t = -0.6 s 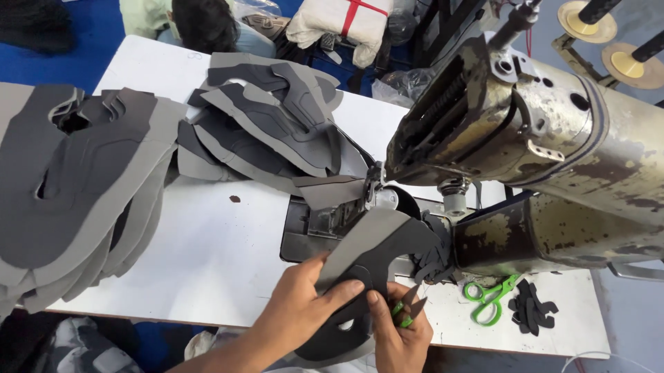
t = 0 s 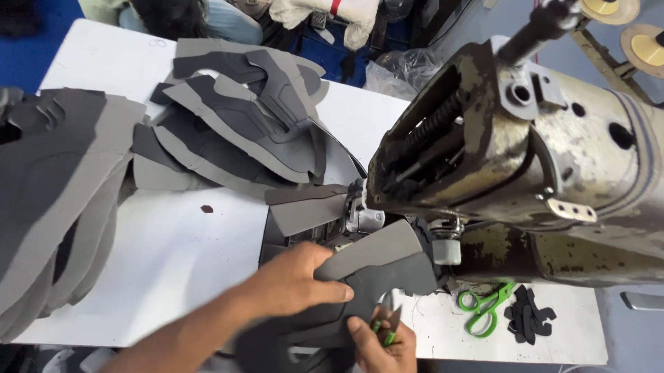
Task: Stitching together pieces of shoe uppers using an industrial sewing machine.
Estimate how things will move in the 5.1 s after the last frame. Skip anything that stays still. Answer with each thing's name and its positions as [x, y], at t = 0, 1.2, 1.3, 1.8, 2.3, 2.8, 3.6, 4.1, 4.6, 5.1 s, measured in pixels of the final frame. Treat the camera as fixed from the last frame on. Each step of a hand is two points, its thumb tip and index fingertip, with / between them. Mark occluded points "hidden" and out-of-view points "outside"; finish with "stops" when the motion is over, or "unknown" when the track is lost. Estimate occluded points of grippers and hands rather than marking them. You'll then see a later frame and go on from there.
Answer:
black and grey shoe upper: [348, 295] [298, 218] [299, 225] [316, 230] [318, 231] [354, 240] [355, 250] [362, 250] [359, 233] [354, 218]
green-handled thread snips: [386, 323] [363, 246] [366, 245] [381, 245] [382, 238] [450, 285] [439, 335] [437, 344] [441, 311] hidden
left hand: [346, 287]/[341, 280] [338, 205]/[341, 206] [338, 205]/[342, 205] [337, 226]/[338, 205] [342, 210]/[341, 193] [347, 222]/[347, 214] [345, 259]/[346, 246] [348, 262]/[341, 246] [352, 238]/[347, 227] [344, 227]/[342, 209]
right hand: [357, 322]/[361, 321] [333, 232]/[336, 253] [337, 232]/[344, 254] [355, 234]/[351, 243] [361, 218]/[348, 244] [433, 274]/[431, 279] [394, 315]/[428, 281] [389, 319]/[424, 283] [393, 289]/[421, 263] [393, 298]/[369, 314]

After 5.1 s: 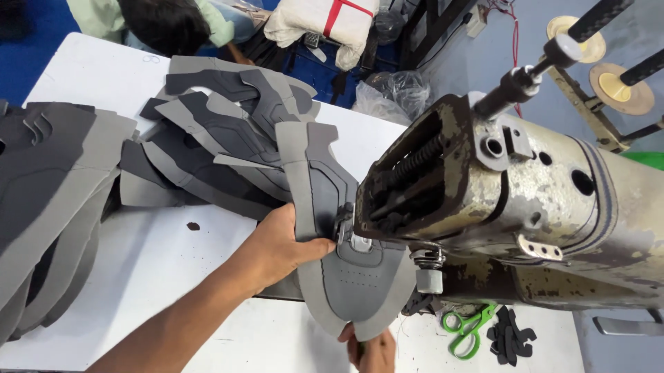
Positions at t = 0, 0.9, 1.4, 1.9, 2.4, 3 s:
black and grey shoe upper: [342, 236] [337, 242] [322, 245] [333, 245] [314, 265] [314, 258]
black and grey shoe upper: [257, 174] [229, 145] [205, 176] [263, 167] stops
green-handled thread snips: hidden hidden hidden [264, 323] [382, 291] [378, 289]
left hand: [332, 246]/[331, 227] [257, 190]/[256, 170] [231, 238]/[214, 206] [202, 177]/[199, 143] [311, 252]/[311, 223] [306, 240]/[308, 216]
right hand: [379, 316]/[355, 331] [346, 317]/[334, 318] [242, 248]/[237, 265] [234, 326]/[249, 299] [361, 279]/[368, 255] [356, 275]/[368, 253]

